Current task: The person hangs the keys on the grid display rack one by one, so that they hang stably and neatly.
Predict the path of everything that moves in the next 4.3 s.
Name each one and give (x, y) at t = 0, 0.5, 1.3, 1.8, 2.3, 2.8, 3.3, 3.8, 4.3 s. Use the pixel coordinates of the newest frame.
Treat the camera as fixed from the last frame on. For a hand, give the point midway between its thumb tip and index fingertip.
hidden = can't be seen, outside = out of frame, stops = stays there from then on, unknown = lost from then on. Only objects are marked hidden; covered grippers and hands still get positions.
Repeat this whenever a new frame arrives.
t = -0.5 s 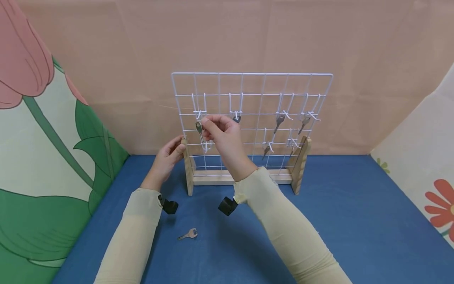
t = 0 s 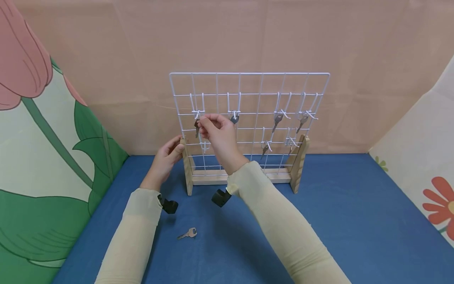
silver key: (189, 234) (189, 234) (189, 234) (190, 234) (193, 231) (200, 203) (208, 177) (206, 161) (205, 158)
right hand: (196, 118) (196, 133) (194, 225) (193, 236) (194, 231) (198, 202) (205, 173) (202, 157) (204, 153)

